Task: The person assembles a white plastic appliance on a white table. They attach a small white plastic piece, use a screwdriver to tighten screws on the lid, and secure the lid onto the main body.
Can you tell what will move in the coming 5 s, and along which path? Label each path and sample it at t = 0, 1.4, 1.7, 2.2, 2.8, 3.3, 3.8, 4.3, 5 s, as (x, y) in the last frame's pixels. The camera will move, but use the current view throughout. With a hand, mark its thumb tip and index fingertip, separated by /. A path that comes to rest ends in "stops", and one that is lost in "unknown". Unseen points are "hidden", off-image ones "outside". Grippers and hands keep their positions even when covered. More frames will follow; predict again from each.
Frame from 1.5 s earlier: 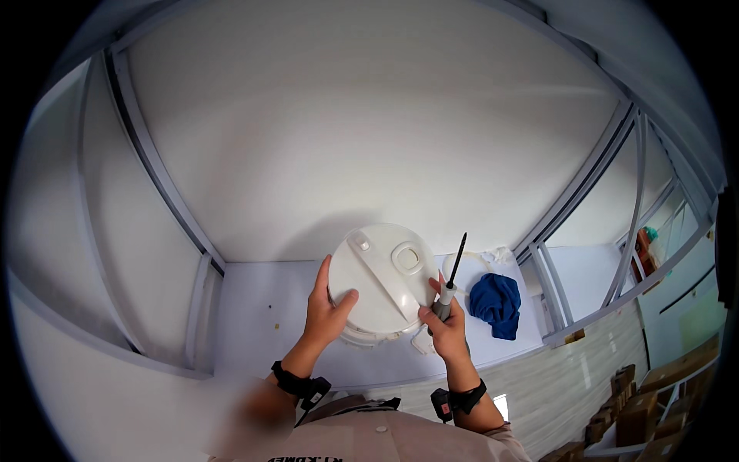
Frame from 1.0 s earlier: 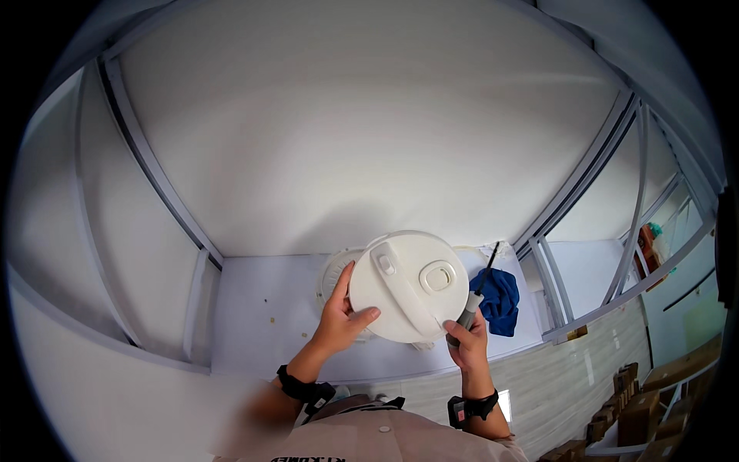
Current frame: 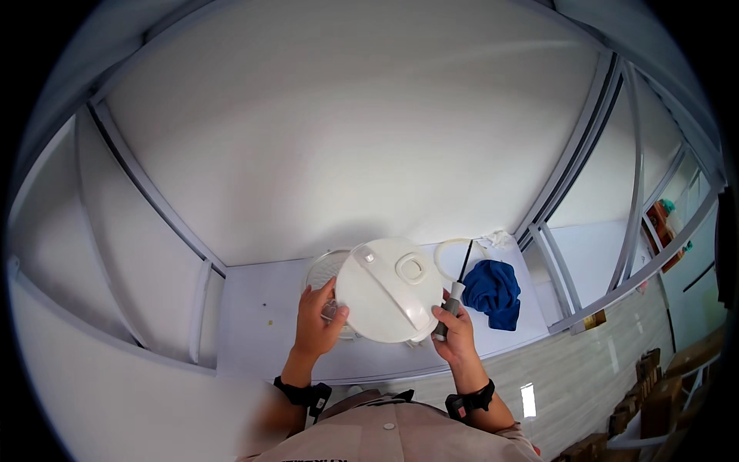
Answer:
round white plastic lid: (389, 290) (401, 265) (439, 293) (447, 319) (421, 337) (418, 356) (445, 338) (448, 332) (439, 330)
gray-handled screwdriver with black shaft: (457, 290) (475, 290) (459, 352) (442, 371) (465, 341) (476, 320) (494, 326) (489, 341) (476, 348)
screwdriver with silver shaft and pale handle: hidden hidden hidden hidden (447, 305) (468, 309) (475, 313) (480, 314) (490, 316)
left hand: (345, 309)/(332, 279) (365, 296)/(343, 261) (407, 305)/(409, 292) (418, 335)/(420, 322) (391, 353)/(393, 333) (391, 372)/(393, 355) (422, 351)/(420, 336) (420, 342)/(413, 321) (433, 354)/(435, 341)
right hand: (434, 309)/(434, 289) (441, 301)/(457, 275) (461, 347)/(458, 331) (459, 366)/(450, 355) (452, 356)/(467, 348) (470, 335)/(482, 329) (483, 335)/(497, 333) (469, 356)/(479, 353) (465, 360)/(473, 361)

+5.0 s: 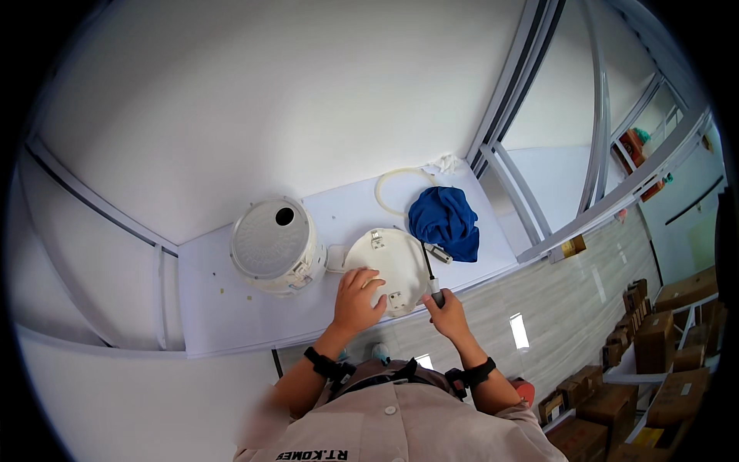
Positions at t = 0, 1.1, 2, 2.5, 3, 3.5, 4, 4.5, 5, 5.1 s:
gray-handled screwdriver with black shaft: (434, 285) (434, 310) (429, 308) (414, 301) (409, 294) (414, 282) (415, 276) stops
left hand: (383, 297)/(382, 282) (400, 302)/(401, 292) (401, 301)/(401, 292) (398, 301)/(398, 291) (401, 299)/(401, 267) stops
right hand: (423, 299)/(434, 300) (447, 324)/(454, 312) (439, 323)/(446, 310) (413, 310)/(429, 308) (420, 315)/(420, 303) (402, 289)/(427, 264) (418, 280)/(426, 256) (419, 283)/(422, 257) (408, 288)/(416, 263) (407, 286)/(413, 262)

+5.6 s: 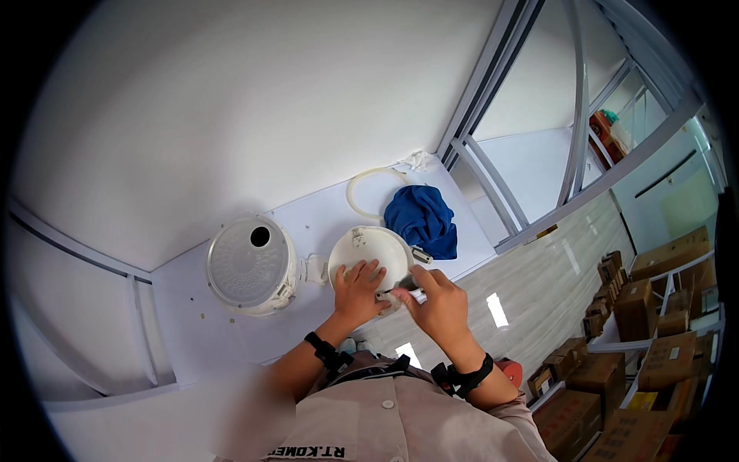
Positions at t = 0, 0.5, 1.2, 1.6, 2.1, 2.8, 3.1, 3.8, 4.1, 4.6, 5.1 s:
gray-handled screwdriver with black shaft: (402, 285) (406, 294) (412, 297) (410, 296) (422, 291) (412, 304) (407, 302) (401, 305) (397, 304) (394, 303) (393, 290)
left hand: (386, 303)/(383, 271) (388, 305)/(386, 272) (390, 305)/(387, 271) (389, 304)/(388, 277) (389, 291)/(390, 290) (382, 306)/(382, 290) (385, 305)/(382, 295) (384, 305)/(383, 296) (385, 306)/(386, 298) (385, 305)/(384, 299) (386, 296)/(384, 292)
right hand: (406, 294)/(412, 274) (414, 297)/(420, 283) (429, 304)/(430, 287) (416, 300)/(425, 285) (431, 294)/(447, 285) (423, 309)/(435, 297) (416, 307)/(427, 299) (402, 311)/(417, 302) (392, 313)/(409, 302) (403, 316)/(402, 297) (389, 299)/(406, 274)

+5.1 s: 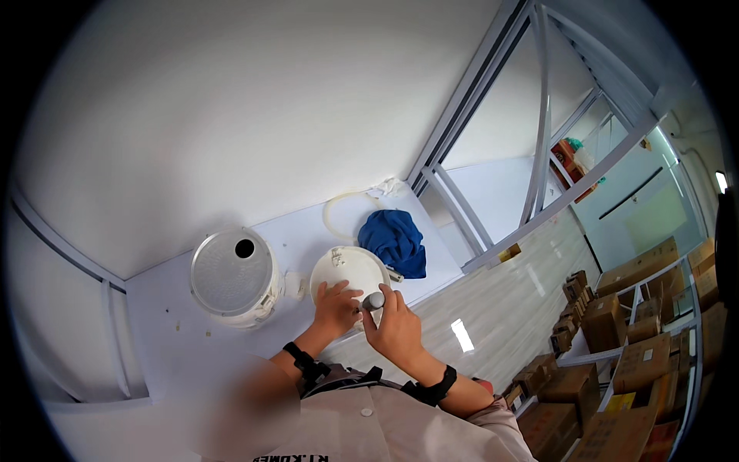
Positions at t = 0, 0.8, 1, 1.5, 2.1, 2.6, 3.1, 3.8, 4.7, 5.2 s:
gray-handled screwdriver with black shaft: (369, 303) (370, 310) (372, 309) (372, 310) (373, 311) (375, 310) (382, 306) (384, 305) (413, 292) (420, 293)
left hand: (359, 314)/(357, 309) (357, 317)/(355, 313) (355, 318)/(352, 314) (354, 317)/(351, 312) (355, 316)/(352, 310) (353, 317)/(352, 311) (353, 314)/(352, 309) (350, 311)/(348, 307) (352, 322)/(355, 292) (347, 303)/(351, 289)
right hand: (366, 311)/(382, 288) (370, 314)/(375, 302) (371, 312)/(382, 301) (371, 312)/(380, 297) (375, 310)/(392, 301) (377, 311)/(384, 294) (384, 307)/(389, 291) (386, 309)/(389, 289) (424, 296)/(436, 283) (431, 297)/(443, 284)

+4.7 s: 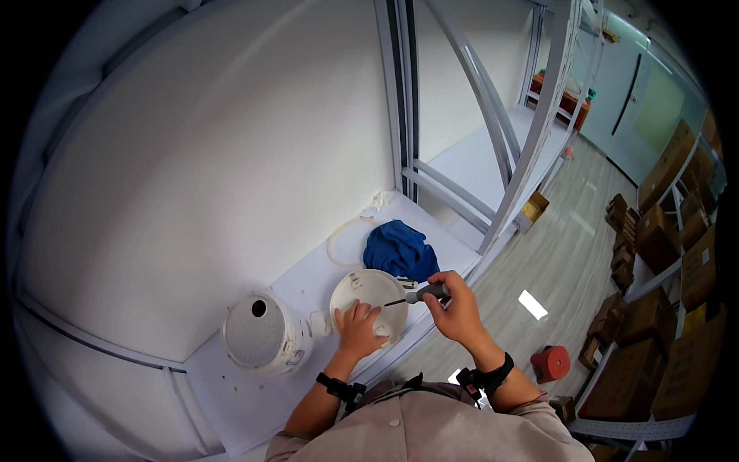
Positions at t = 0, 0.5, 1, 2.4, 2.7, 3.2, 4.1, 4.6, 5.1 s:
gray-handled screwdriver with black shaft: (413, 297) (421, 296) (433, 297) (406, 309) (400, 311) (398, 309) (393, 310) (391, 316) (388, 318)
left hand: (384, 340)/(379, 311) (375, 324)/(376, 310) (385, 337)/(382, 310) (392, 337)/(391, 314) stops
right hand: (426, 297)/(432, 281) (434, 296)/(441, 279) (446, 298)/(453, 282) (412, 312)/(411, 295) (408, 319)/(400, 303) (400, 312)/(400, 299) (399, 312)/(406, 300) (398, 308)/(404, 294) (400, 314)/(405, 299)

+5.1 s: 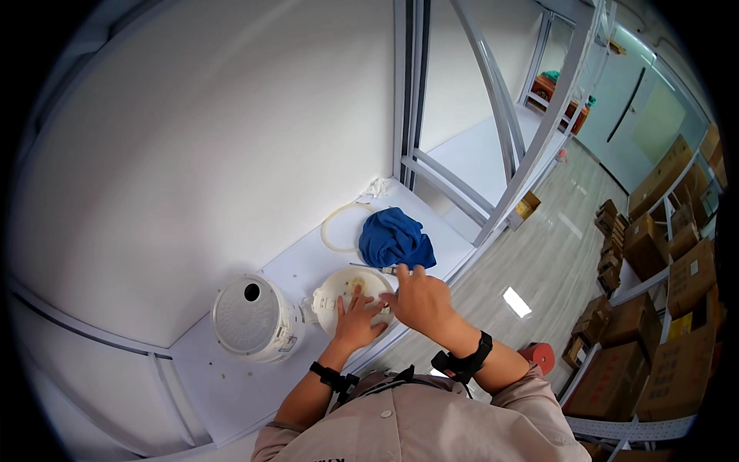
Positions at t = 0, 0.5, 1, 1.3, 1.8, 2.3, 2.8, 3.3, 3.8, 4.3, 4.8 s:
gray-handled screwdriver with black shaft: (386, 306) (389, 304) (392, 302) (392, 303) (389, 305) (397, 299) stops
left hand: (384, 327)/(383, 307) (382, 328)/(382, 306) (382, 329)/(385, 306) (383, 328)/(385, 308) (387, 320)/(386, 309) (387, 315)/(384, 311) (385, 311)/(379, 308) (368, 311)/(365, 310) (374, 319)/(373, 312) (386, 325)/(384, 309) (386, 326)/(384, 310)
right hand: (398, 302)/(404, 287) (397, 303)/(400, 287) (409, 304)/(407, 282) (392, 307)/(385, 288) (389, 311)/(387, 294) (396, 306)/(393, 290) (409, 300)/(409, 284) (412, 303)/(415, 288) (409, 301)/(411, 286) stops

